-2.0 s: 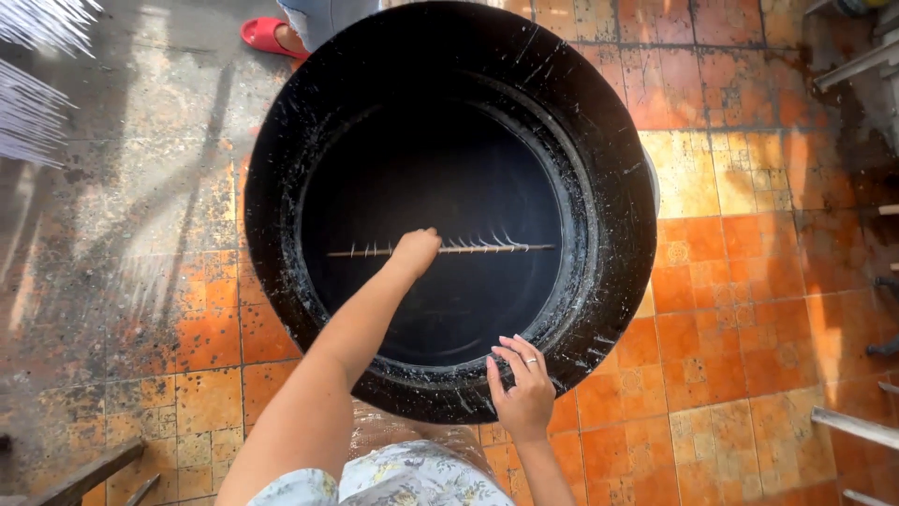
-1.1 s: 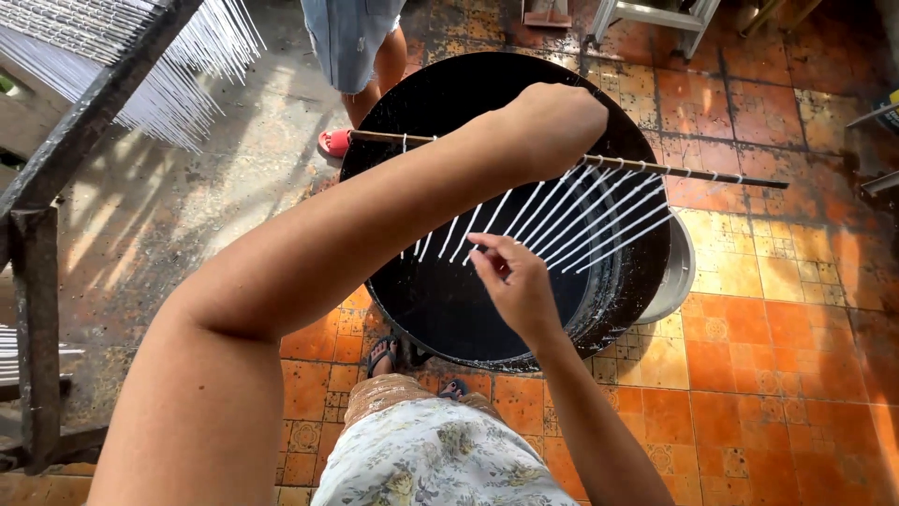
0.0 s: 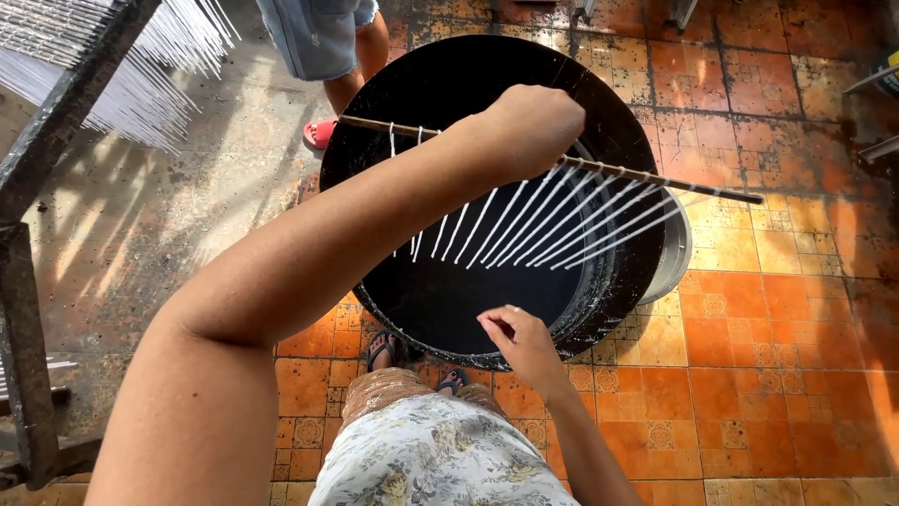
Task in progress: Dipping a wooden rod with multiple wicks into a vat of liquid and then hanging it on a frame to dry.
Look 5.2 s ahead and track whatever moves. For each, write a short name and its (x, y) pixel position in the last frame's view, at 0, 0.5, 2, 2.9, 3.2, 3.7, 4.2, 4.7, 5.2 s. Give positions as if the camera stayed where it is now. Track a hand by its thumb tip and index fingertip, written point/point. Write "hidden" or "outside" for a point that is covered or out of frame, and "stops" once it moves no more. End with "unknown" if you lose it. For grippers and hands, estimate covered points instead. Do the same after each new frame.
wooden rod with white wicks: (556, 159) (514, 115) (523, 133) (539, 180) (540, 187) (547, 194) (552, 199) (530, 170) (515, 113)
left hand: (542, 141)/(543, 155) (493, 107)/(502, 116) (510, 123)/(510, 126) (505, 176)/(502, 152) (440, 175)/(437, 154) (418, 195)/(414, 168) (528, 206)/(527, 183) (521, 177)/(518, 168) (499, 101)/(505, 107)
right hand: (485, 322)/(475, 322) (507, 323)/(510, 303) (550, 152)/(549, 130) (572, 192)/(564, 179) (579, 197)/(570, 189) (591, 207)/(581, 195) (580, 213)/(575, 200) (552, 183)/(549, 162) (531, 251)/(540, 225)

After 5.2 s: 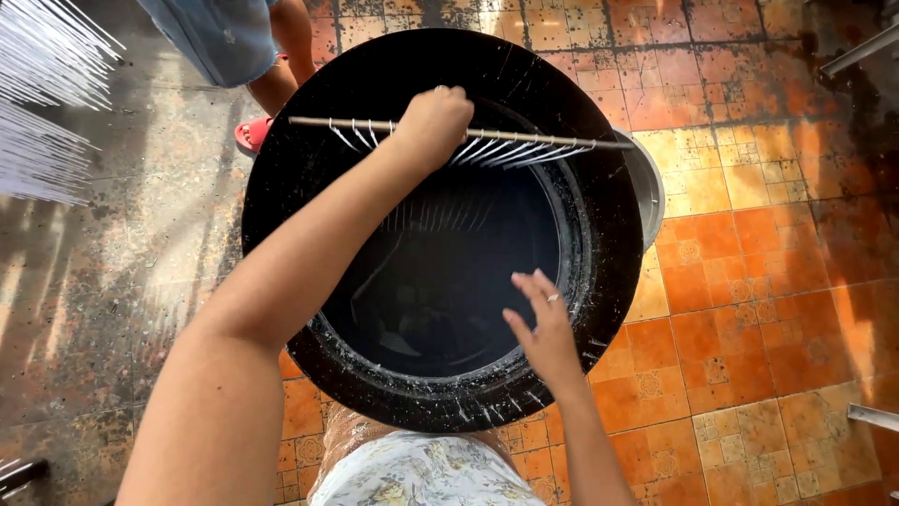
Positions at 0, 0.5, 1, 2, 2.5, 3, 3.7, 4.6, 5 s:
wooden rod with white wicks: (465, 134) (443, 234) (441, 256) (473, 175) (504, 265) (504, 287) (462, 159) (428, 246) (425, 268)
left hand: (444, 122)/(452, 128) (435, 232)/(434, 234) (423, 264)/(432, 256) (458, 167)/(462, 170) (476, 254)/(484, 257) (478, 285)/(484, 270) (451, 160)/(450, 151) (412, 250)/(420, 245) (410, 270)/(419, 268)
right hand: (505, 312)/(511, 277) (488, 367)/(488, 347) (485, 355)/(484, 340) (469, 395)/(468, 382) (687, 312)/(690, 285) (669, 319)/(667, 305) (538, 344)/(537, 329) (483, 360)/(483, 351) (483, 358)/(482, 351)

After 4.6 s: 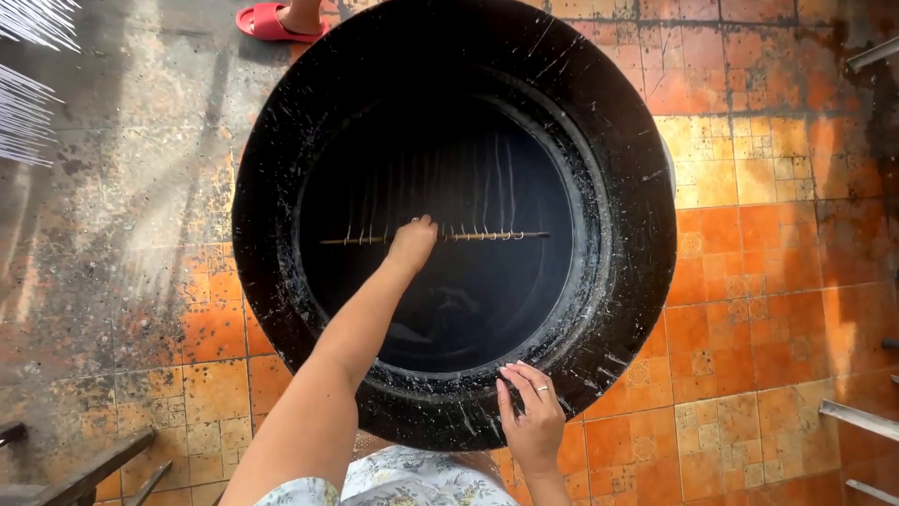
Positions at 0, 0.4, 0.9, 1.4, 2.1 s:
wooden rod with white wicks: (437, 238) (431, 259) (460, 194) (542, 260) (562, 408)
left hand: (420, 240)/(428, 236) (415, 261)/(424, 258) (435, 197)/(450, 189) (502, 233)/(517, 250) (539, 391)/(541, 375)
right hand: (501, 380)/(501, 371) (501, 378)/(500, 371) (502, 391)/(502, 375) (618, 344)/(639, 301) (648, 452)/(631, 432)

